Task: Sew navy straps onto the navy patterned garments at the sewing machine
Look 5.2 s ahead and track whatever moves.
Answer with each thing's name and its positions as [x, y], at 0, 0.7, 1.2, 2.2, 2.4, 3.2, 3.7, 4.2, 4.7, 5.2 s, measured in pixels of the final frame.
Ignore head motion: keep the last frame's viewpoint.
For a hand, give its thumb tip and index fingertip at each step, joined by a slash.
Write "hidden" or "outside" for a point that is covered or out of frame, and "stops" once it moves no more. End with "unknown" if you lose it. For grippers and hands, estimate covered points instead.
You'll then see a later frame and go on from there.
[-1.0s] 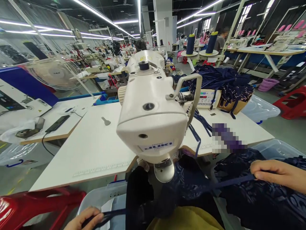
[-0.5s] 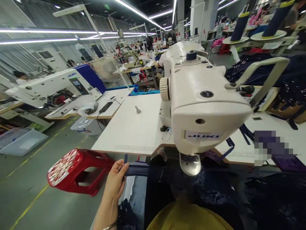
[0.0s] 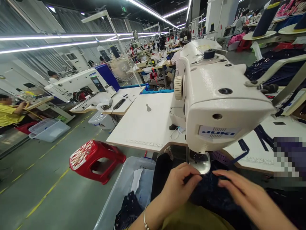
navy patterned garment: [210, 192] [208, 196] [219, 180] [224, 190] [225, 191] [215, 194] [214, 201] [214, 201] [209, 195] [212, 193]
left hand: [199, 177]/[200, 179] [197, 182]/[201, 184] [201, 188]/[205, 197] [213, 196]/[219, 202] [209, 191]/[213, 195] [215, 185]/[202, 182] [207, 189]/[209, 191] [209, 188]/[208, 191] [205, 177]/[199, 177] [200, 182]/[207, 173]

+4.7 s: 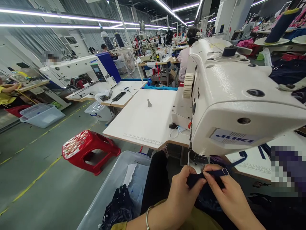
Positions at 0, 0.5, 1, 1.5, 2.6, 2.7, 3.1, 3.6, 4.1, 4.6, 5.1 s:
navy patterned garment: [207, 198] [209, 196] [210, 194] [211, 190] [215, 189] [215, 189] [215, 188] [213, 189] [222, 188] [219, 192] [182, 185]
black smartphone: [292, 167] [292, 167] [292, 167] [292, 167] [292, 167] [292, 167] [292, 167] [292, 167] [298, 169] [295, 158] [295, 158]
left hand: [204, 180]/[198, 179] [199, 184]/[207, 176] [196, 181]/[206, 176] [198, 178]/[206, 171] [202, 177]/[204, 163] [202, 177]/[204, 163] [202, 177]/[204, 163] [202, 175]/[201, 162] [202, 172]/[202, 161] [198, 174]/[202, 171] [137, 164]/[139, 165]
right hand: [208, 175]/[205, 172] [206, 166]/[204, 164] [206, 160]/[206, 157] [208, 154]/[206, 151] [205, 150]/[201, 144] [206, 149]/[202, 144] [205, 149]/[201, 145] [205, 149]/[200, 147] [288, 174]/outside [257, 165]/[257, 165] unknown

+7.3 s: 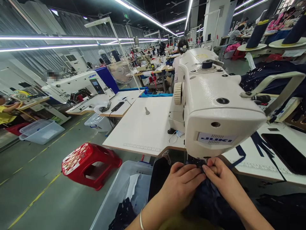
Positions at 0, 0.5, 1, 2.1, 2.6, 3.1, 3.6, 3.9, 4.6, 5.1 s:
navy patterned garment: [208, 198] [210, 192] [211, 188] [213, 188] [213, 189] [209, 187] [212, 187] [213, 187] [212, 187] [209, 180]
left hand: [198, 183]/[207, 177] [194, 174]/[201, 166] [195, 171]/[200, 163] [196, 170]/[197, 161] [197, 172]/[199, 162] [197, 180]/[200, 165] [203, 185]/[202, 166] [201, 182]/[202, 165] [201, 181]/[201, 165] [192, 176]/[198, 163]
right hand: [202, 165]/[208, 169] [205, 156]/[209, 159] [205, 154]/[201, 155] [203, 155]/[199, 151] [205, 155]/[200, 151] [206, 158]/[207, 159] [206, 157]/[206, 157] [206, 156]/[206, 157] [204, 156]/[204, 155] [212, 151]/[210, 154]

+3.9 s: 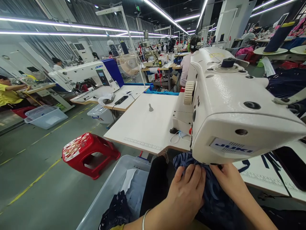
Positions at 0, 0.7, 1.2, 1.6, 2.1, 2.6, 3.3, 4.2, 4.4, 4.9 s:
navy patterned garment: [214, 194] [213, 193] [210, 185] [211, 187] [225, 217] [219, 204] [211, 204] [207, 203] stops
navy strap: [247, 164] [247, 164] [247, 164] [247, 164] [247, 164] [245, 164] [257, 177] [214, 166] stops
left hand: [202, 187]/[204, 170] [203, 185]/[204, 169] [193, 179]/[200, 167] [195, 178]/[203, 168] [219, 212]/[214, 201] [202, 170]/[201, 167] [206, 188]/[209, 180] [205, 189]/[207, 179] stops
right hand: [209, 160]/[208, 161] [207, 160]/[207, 159] [216, 156]/[214, 158] [216, 173]/[222, 186] [232, 212]/[225, 212] [248, 170]/[249, 174] [256, 184]/[256, 182] [209, 164]/[211, 165] stops

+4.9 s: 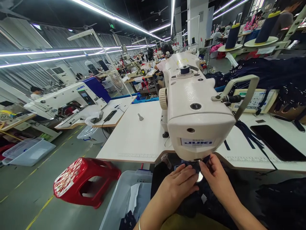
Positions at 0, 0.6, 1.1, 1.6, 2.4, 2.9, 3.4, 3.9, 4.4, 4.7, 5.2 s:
navy patterned garment: [203, 201] [207, 197] [208, 199] [212, 197] [213, 193] [209, 194] [210, 195] [213, 194] [213, 194] [208, 192] [207, 194]
navy strap: [204, 161] [199, 164] [198, 164] hidden hidden hidden hidden hidden hidden hidden hidden
left hand: [198, 188]/[200, 177] [201, 184]/[199, 172] [200, 184]/[197, 171] [204, 182]/[198, 167] [205, 180]/[198, 165] [203, 184]/[195, 166] [203, 186]/[197, 168] [204, 183]/[198, 165] [204, 182]/[197, 165] [203, 181]/[197, 165] [201, 179]/[200, 166]
right hand: [200, 160]/[201, 160] [198, 158]/[200, 159] [199, 158]/[198, 156] [199, 154]/[195, 152] [197, 155]/[196, 156] [194, 153]/[194, 153] [197, 152]/[196, 152] [198, 152]/[196, 153] [196, 151]/[196, 153] [203, 164]/[202, 165] [203, 177]/[201, 181]

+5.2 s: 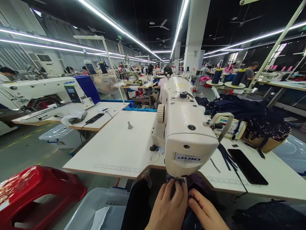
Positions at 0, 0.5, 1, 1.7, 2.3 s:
navy patterned garment: [190, 217] [187, 225] [185, 226] [190, 219] [192, 216]
left hand: [185, 199]/[186, 185] outside [177, 210]/[183, 195] [183, 198]/[183, 183] [184, 198]/[184, 184]

